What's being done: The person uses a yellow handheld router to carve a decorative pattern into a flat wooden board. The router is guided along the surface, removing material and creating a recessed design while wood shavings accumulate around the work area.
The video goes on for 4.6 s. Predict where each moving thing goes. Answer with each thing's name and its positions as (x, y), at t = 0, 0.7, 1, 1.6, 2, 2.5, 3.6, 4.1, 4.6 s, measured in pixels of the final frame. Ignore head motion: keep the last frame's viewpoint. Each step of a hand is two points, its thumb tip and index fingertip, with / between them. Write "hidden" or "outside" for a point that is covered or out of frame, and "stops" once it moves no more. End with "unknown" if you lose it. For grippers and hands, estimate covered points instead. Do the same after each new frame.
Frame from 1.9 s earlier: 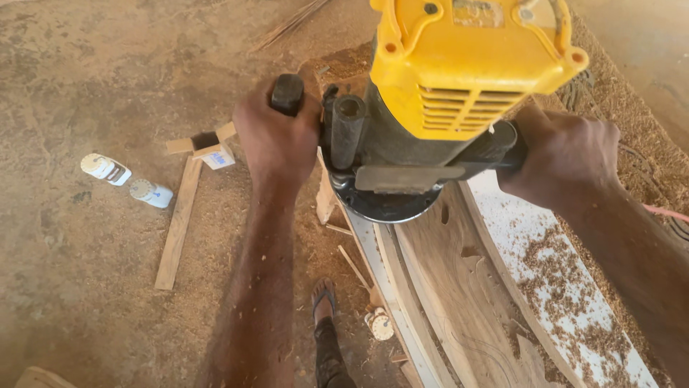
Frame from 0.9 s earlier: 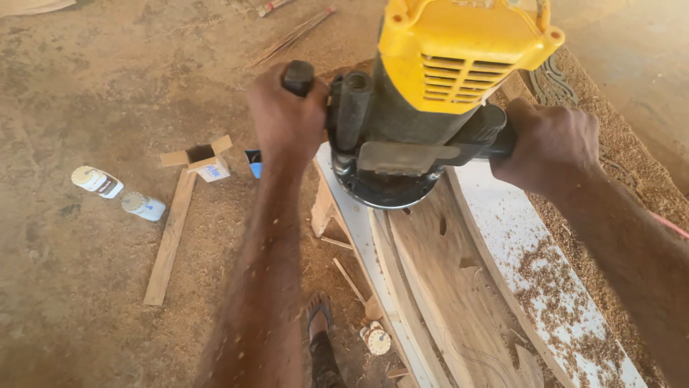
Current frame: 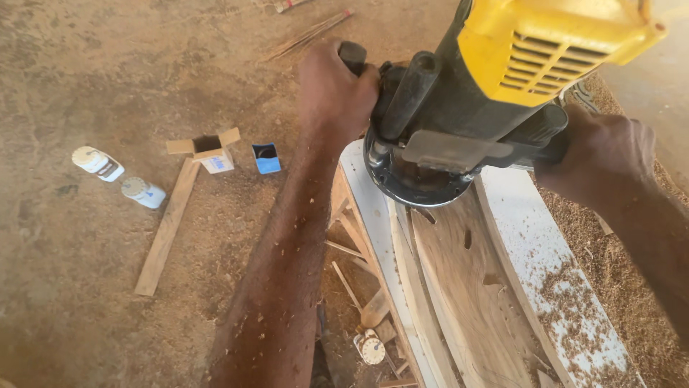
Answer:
yellow and black handheld router: (479, 97) (487, 96) (469, 97) (453, 106) (458, 139) (459, 105) (471, 142) (452, 101) (459, 148)
left hand: (367, 71)/(356, 65) (373, 59)/(361, 60) (356, 64)/(347, 66) (339, 75)/(330, 70) (339, 105)/(334, 103) (353, 77)/(341, 78) (355, 105)/(345, 104) (350, 72)/(340, 76) (345, 111)/(338, 112)
right hand: (546, 162)/(561, 142) (547, 151)/(558, 128) (542, 154)/(555, 137) (533, 152)/(546, 149) (529, 182)/(540, 168) (522, 165)/(536, 150) (529, 191)/(545, 174) (525, 168)/(538, 158) (518, 195)/(529, 177)

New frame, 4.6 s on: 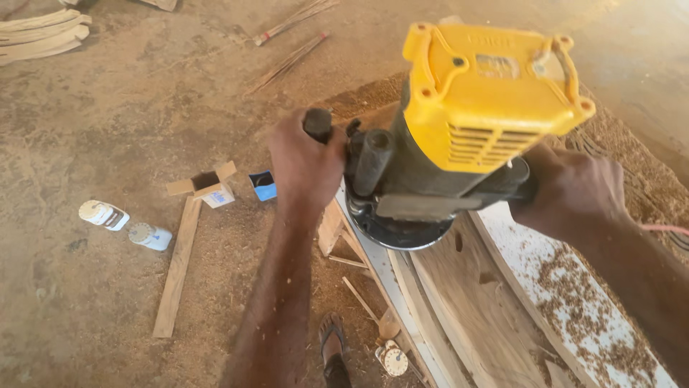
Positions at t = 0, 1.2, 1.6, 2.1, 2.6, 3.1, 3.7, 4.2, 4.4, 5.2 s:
yellow and black handheld router: (447, 149) (420, 181) (428, 182) (455, 188) (457, 185) (444, 197) (430, 212) (435, 217) (436, 215) (454, 210)
left hand: (334, 131)/(328, 132) (302, 179)/(299, 187) (308, 168)/(300, 180) (341, 157)/(333, 167) (334, 160)/(330, 174) (316, 179)/(312, 191) (300, 204)/(297, 220) (299, 196)/(294, 223) (303, 198)/(301, 222) (321, 179)/(312, 193)
right hand: (512, 185)/(519, 166) (503, 191)/(503, 181) (518, 187)/(523, 186) (545, 217)/(557, 216) (537, 204)/(541, 187) (537, 200)/(532, 181) (513, 200)/(528, 195) (518, 199)/(525, 184) (523, 200)/(524, 180) (544, 220)/(560, 216)

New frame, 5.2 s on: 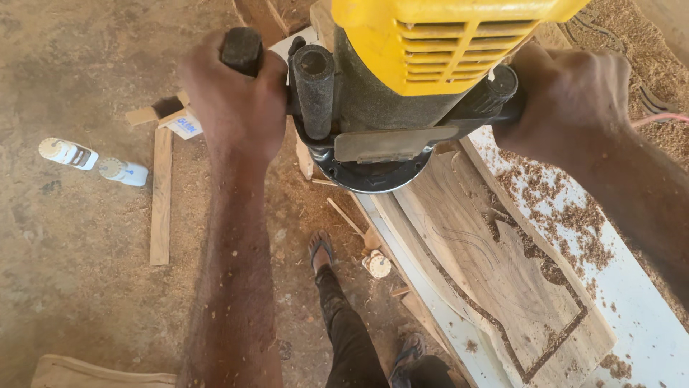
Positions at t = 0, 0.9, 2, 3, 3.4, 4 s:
yellow and black handheld router: (409, 84) (420, 95) (420, 134) (421, 148) (435, 149) (444, 155)
left hand: (264, 59)/(254, 74) (282, 41)/(269, 46) (266, 109)/(261, 131) (281, 156)/(281, 189) (294, 168)/(297, 200) (310, 190)/(319, 214)
right hand: (504, 91)/(520, 83) (525, 115)/(550, 144) (518, 122)/(530, 112) (519, 126)/(516, 90) (524, 124)/(515, 74) (536, 139)/(519, 82)

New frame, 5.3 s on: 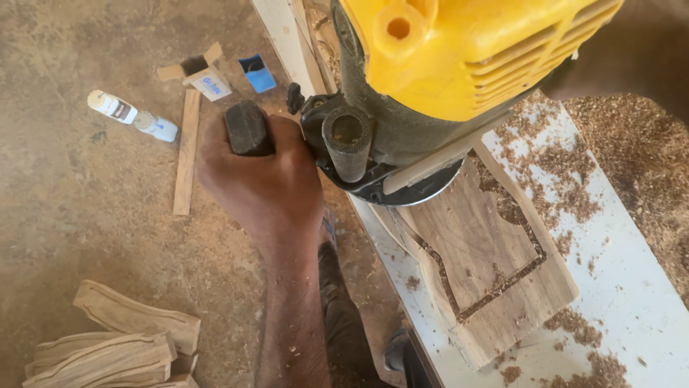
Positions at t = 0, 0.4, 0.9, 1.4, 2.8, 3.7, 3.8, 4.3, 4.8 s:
yellow and black handheld router: (436, 99) (412, 87) (370, 62) (343, 43) (392, 46) outside outside (372, 5) outside
left hand: (267, 120)/(273, 147) (257, 98)/(263, 132) (240, 91)/(246, 112) (221, 60)/(223, 85) (261, 76)/(259, 89) outside/(222, 9) outside/(222, 8) (237, 22)/(237, 45) outside
right hand: (538, 78)/(521, 32) (552, 79)/(557, 30) (512, 43)/(519, 15) (477, 29)/(494, 8) (494, 67)/(504, 41) (476, 8)/outside (475, 6)/outside (479, 29)/(494, 10) (463, 5)/outside

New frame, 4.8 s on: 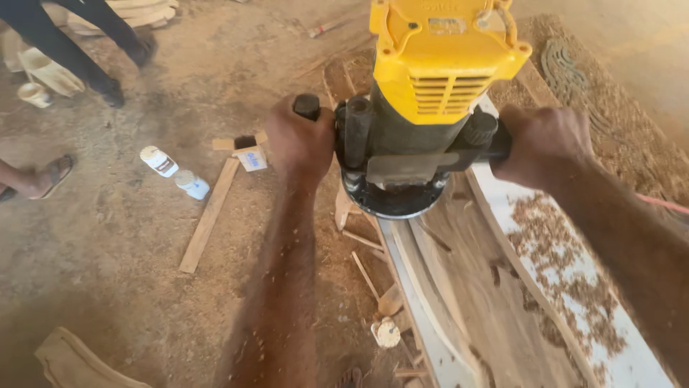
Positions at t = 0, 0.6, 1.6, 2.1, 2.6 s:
yellow and black handheld router: (420, 113) (437, 105) (427, 144) (432, 161) (420, 137)
left hand: (323, 112)/(319, 118) (340, 105)/(333, 112) (328, 138)/(323, 149) (326, 153)/(324, 168) (321, 130)/(316, 144)
right hand: (496, 152)/(510, 143) (513, 155)/(524, 145) (514, 180)/(525, 171) (517, 197)/(529, 181) (511, 182)/(520, 163)

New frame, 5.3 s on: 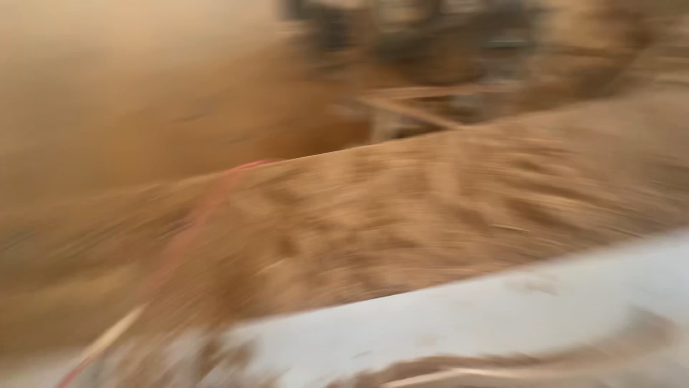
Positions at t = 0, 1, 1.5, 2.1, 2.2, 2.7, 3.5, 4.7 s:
left hand: (50, 348)/(54, 359) outside outside outside outside outside outside outside
right hand: outside/(36, 387) (82, 345)/(72, 328) (60, 346)/(47, 329) (47, 351)/(28, 335) (44, 350)/(29, 335) (37, 347)/(21, 334) (71, 330)/(54, 319) (94, 342)/(93, 329)

